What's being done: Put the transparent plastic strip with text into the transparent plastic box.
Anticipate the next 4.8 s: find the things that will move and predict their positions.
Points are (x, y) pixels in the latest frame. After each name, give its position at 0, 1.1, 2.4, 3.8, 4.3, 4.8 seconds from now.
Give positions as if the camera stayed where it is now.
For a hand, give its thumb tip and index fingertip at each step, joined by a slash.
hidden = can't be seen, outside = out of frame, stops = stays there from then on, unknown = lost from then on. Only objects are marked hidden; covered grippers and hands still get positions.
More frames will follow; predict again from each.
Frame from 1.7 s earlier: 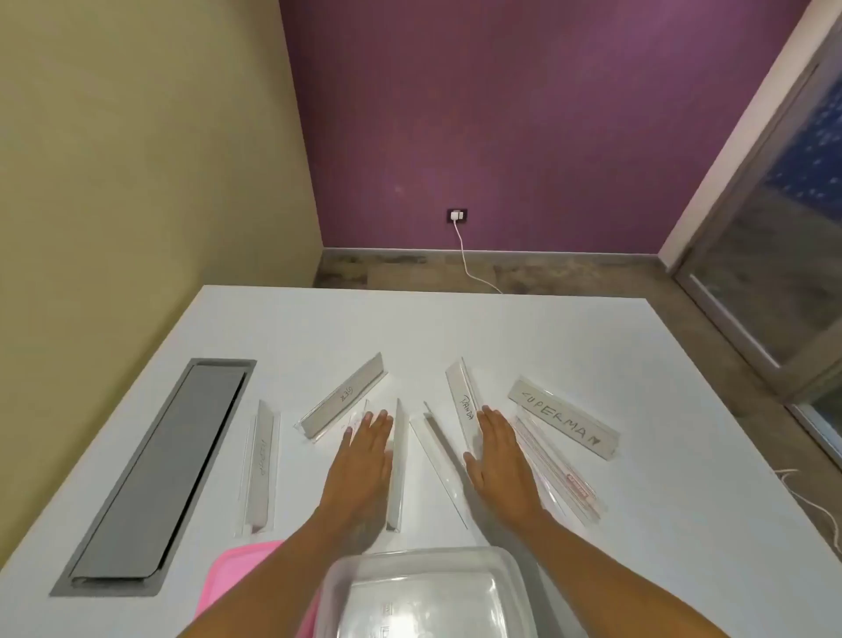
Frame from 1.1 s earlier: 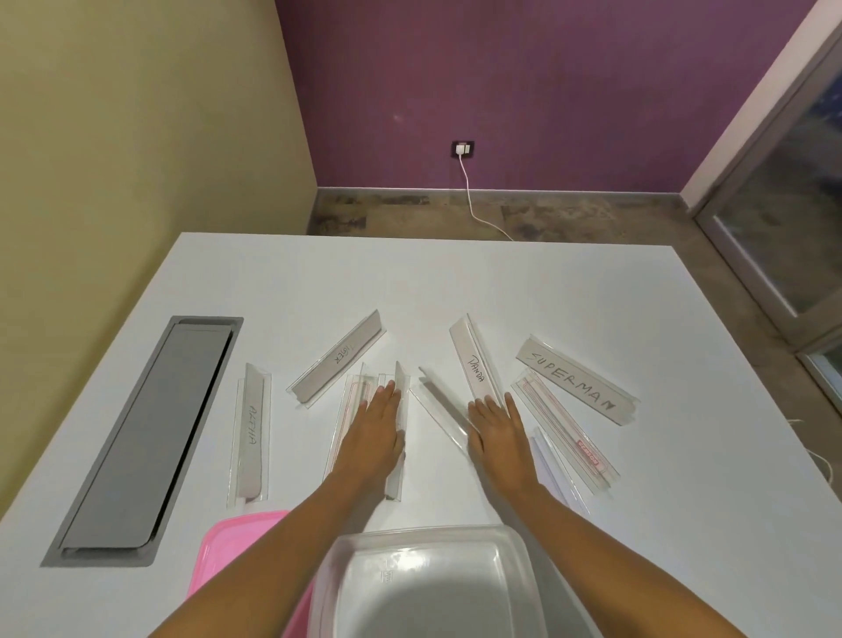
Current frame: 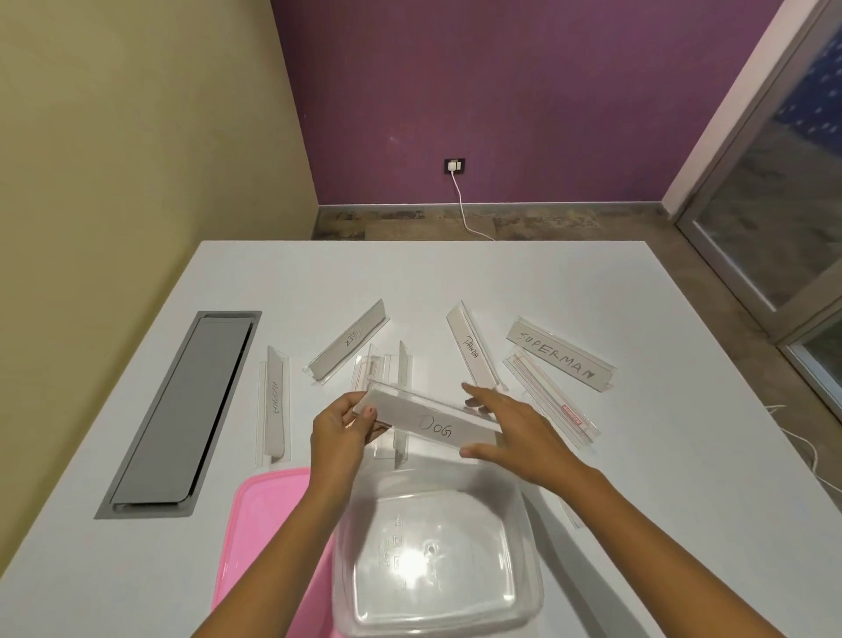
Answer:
clear plastic strip labeled DOG: (434, 418) (413, 525) (428, 530) hidden hidden hidden
clear plastic strip labeled BUTTER: (551, 444) (551, 444) (546, 418) (419, 530) (431, 534) (431, 534)
left hand: (370, 413)/(379, 402) (342, 505)/(340, 483) (342, 507)/(339, 489) (343, 508)/(342, 487) (341, 505)/(342, 486) (337, 500)/(336, 477)
right hand: (460, 452)/(463, 389) (473, 517)/(462, 518) (539, 456)/(543, 448) (465, 496)/(456, 477) (588, 447)/(590, 417) (602, 433)/(596, 417)

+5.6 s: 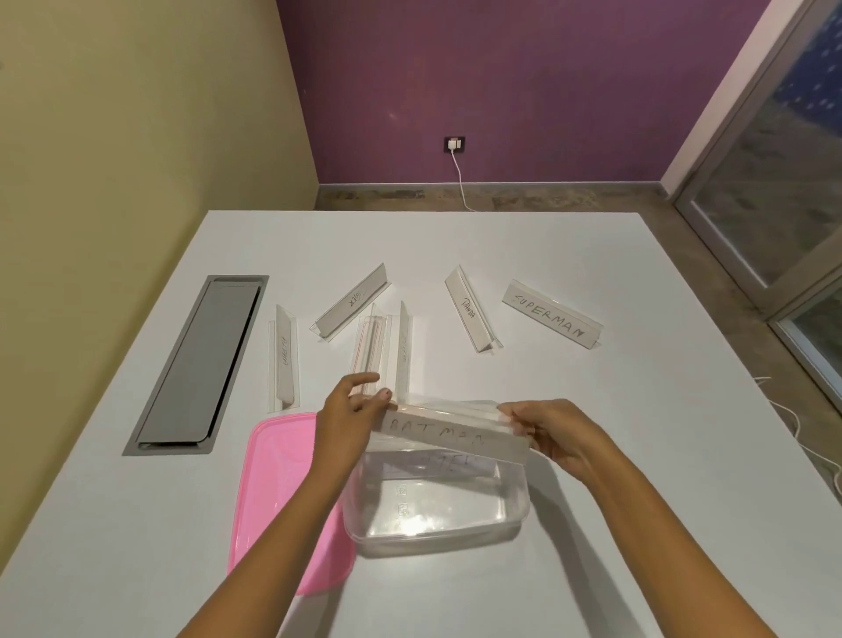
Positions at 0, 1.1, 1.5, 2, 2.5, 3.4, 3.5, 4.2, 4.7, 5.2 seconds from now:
clear plastic strip labeled BATMAN: (450, 431) (425, 455) (424, 457) (425, 455) (425, 455) (425, 455) (425, 455) hidden hidden hidden
clear plastic strip labeled ZEBRA: (403, 353) (403, 353) (403, 353) (403, 353) (405, 346) (436, 356) (426, 387) (420, 459) stops
left hand: (384, 389)/(381, 380) (380, 452)/(382, 435) (366, 459)/(379, 467) (395, 363)/(389, 364) (385, 384)/(385, 377) (389, 388)/(396, 376) (353, 394)/(365, 379) (346, 425)/(355, 404) (318, 404)/(305, 389) (290, 392)/(279, 405)
right hand: (508, 409)/(497, 412) (484, 452)/(469, 431) (495, 523)/(479, 489) (507, 456)/(489, 418) (506, 426)/(496, 396) (445, 394)/(454, 356) (448, 421)/(449, 378) (454, 451)/(431, 427) (452, 429)/(445, 413) (506, 428)/(478, 392)

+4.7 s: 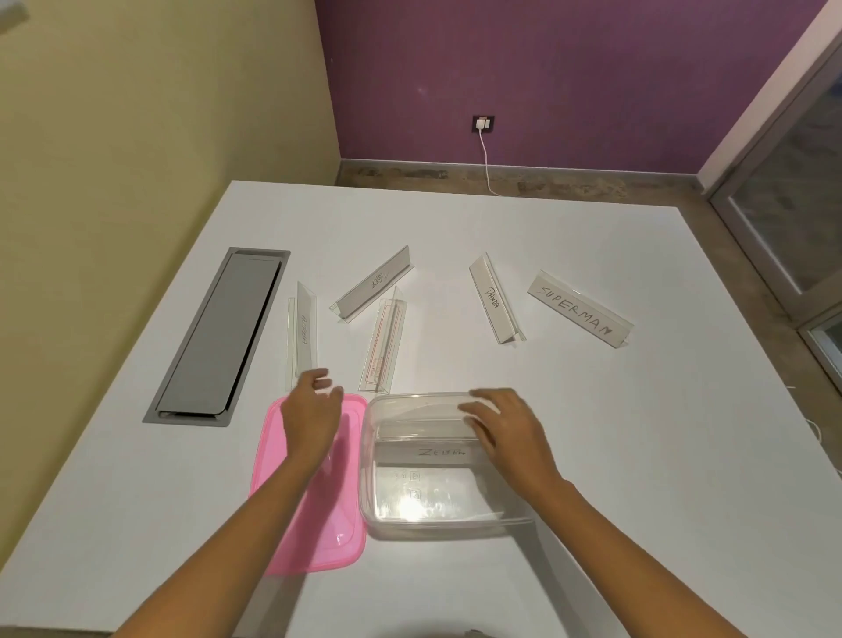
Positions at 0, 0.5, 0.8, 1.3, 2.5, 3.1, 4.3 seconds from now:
clear plastic strip labeled ALPHA: (304, 335) (303, 335) (316, 325) (429, 304) (441, 451) stops
clear plastic strip labeled ELEPHANT: (384, 343) (384, 343) (384, 343) (384, 343) (384, 343) (385, 344) (487, 341)
left hand: (338, 388)/(325, 371) (309, 372)/(297, 384) (313, 364)/(309, 365) (416, 385)/(415, 376) (374, 428)/(368, 398) (381, 375)/(366, 372) (431, 384)/(453, 381)
right hand: (473, 423)/(466, 406) (528, 425)/(501, 387) (528, 420)/(502, 387) (446, 345)/(455, 324) (470, 449)/(454, 420) (520, 424)/(516, 396) (516, 369)/(544, 299)

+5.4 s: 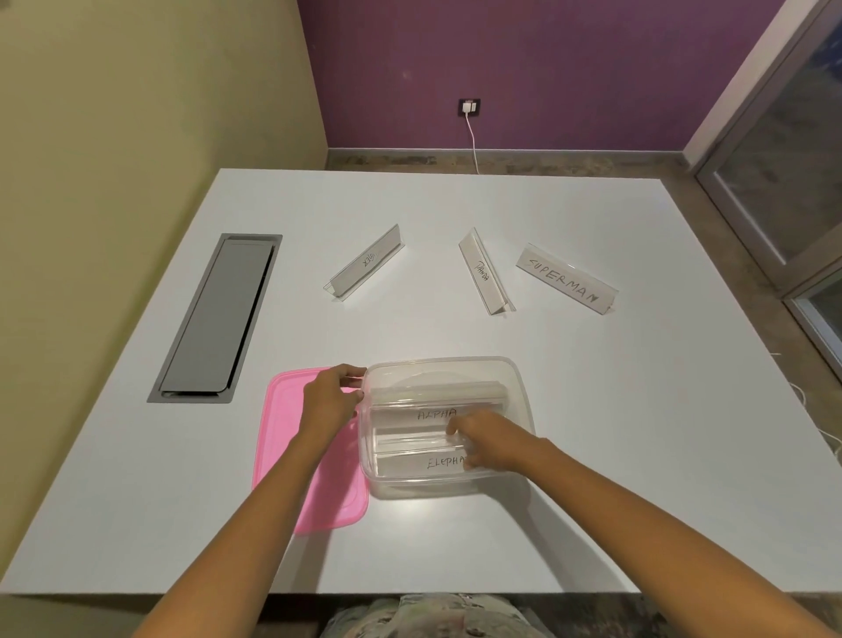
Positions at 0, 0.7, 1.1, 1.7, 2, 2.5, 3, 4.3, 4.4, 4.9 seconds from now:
clear plastic strip labeled PANDA: (485, 272) (485, 272) (482, 263) (479, 272) (483, 288) (473, 286) (446, 438) (441, 464) stops
left hand: (358, 396)/(362, 373) (341, 342)/(351, 335) (344, 280)/(335, 259) (365, 285)/(346, 261) (364, 288)/(350, 261) (369, 351)/(375, 345) (366, 383)/(369, 371) (339, 317)/(337, 322) (339, 303)/(328, 303) (338, 279)/(333, 286)
right hand: (466, 455)/(453, 432) (486, 326)/(478, 327) (496, 283)/(509, 273) (481, 302)/(508, 283) (482, 309)/(509, 295) (482, 328)/(498, 299) (478, 451)/(458, 402) (489, 361)/(492, 343) (485, 360)/(487, 351) (485, 360)/(486, 364)

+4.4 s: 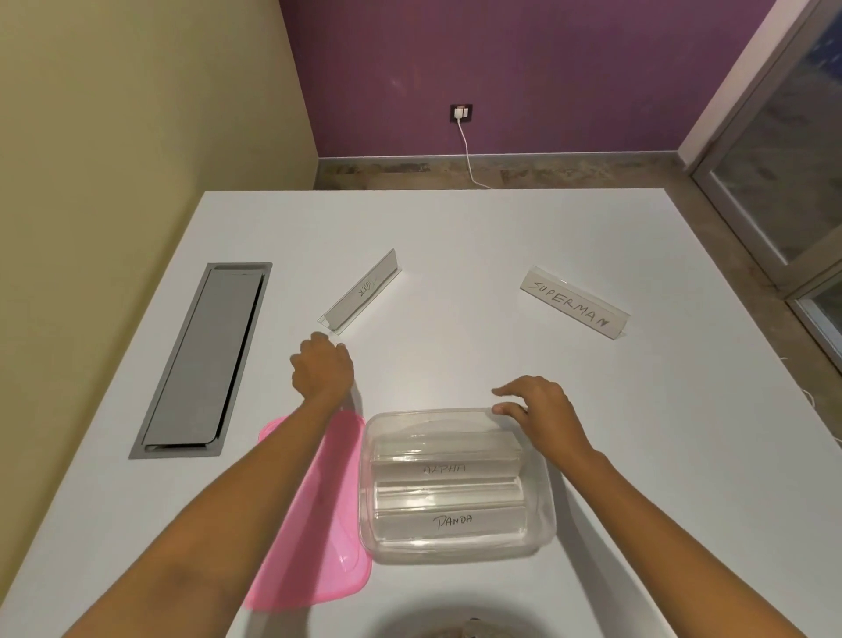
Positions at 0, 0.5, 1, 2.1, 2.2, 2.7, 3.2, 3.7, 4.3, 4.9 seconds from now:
clear plastic strip labeled TIGER: (362, 291) (365, 290) (383, 298) (449, 449) (444, 488) (447, 521) (449, 524) (450, 528) (460, 524) (460, 524)
left hand: (334, 345)/(322, 344) (333, 314)/(328, 321) (356, 330)/(358, 333) (355, 457)/(359, 432) (364, 460)/(363, 434) (366, 464)/(362, 436) (367, 464)/(364, 431) (413, 432)/(413, 392) (449, 410)/(464, 400) (445, 410)/(460, 397)
right hand: (495, 406)/(497, 394) (495, 404)/(496, 408) (491, 402)/(488, 385) (477, 498)/(467, 446) (482, 514)/(469, 461) (481, 526)/(459, 480) (474, 519)/(460, 484) (469, 503)/(461, 482) (593, 352)/(580, 336) (589, 316)/(592, 300)

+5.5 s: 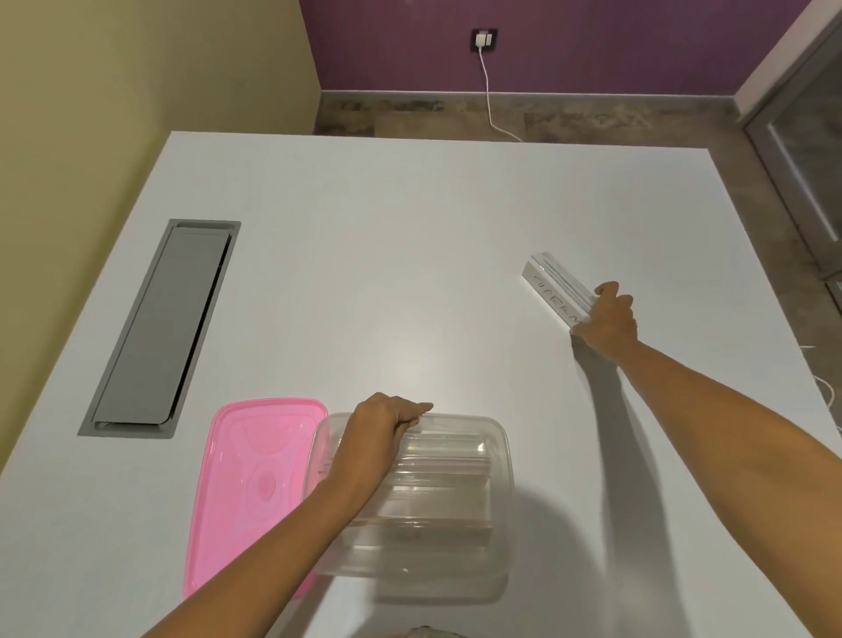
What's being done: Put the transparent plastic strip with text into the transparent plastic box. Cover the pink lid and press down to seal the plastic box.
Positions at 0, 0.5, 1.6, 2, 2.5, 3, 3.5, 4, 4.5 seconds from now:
clear plastic strip labeled SUPERMAN: (567, 297) (561, 324) (395, 537) (398, 529) (395, 537) (387, 558) (387, 558) (387, 558) hidden
pink plastic lid: (258, 495) (258, 495) (258, 495) (258, 495) (258, 495) (265, 484) (242, 444) (306, 407) (420, 509)
left hand: (407, 415)/(427, 401) (387, 423)/(407, 398) (308, 468)/(308, 437) (308, 468)/(310, 438) (302, 468)/(308, 439) (319, 579)/(309, 579) (211, 562)/(223, 558) (102, 513)/(131, 494) (269, 445)/(297, 454)
right hand: (577, 332)/(601, 300) (564, 350)/(597, 319) (425, 550)/(413, 494) (435, 536)/(430, 504) (431, 532)/(422, 513) (401, 586)/(408, 581) (400, 584)/(408, 580) (465, 503)/(475, 462) (565, 530)/(519, 524)

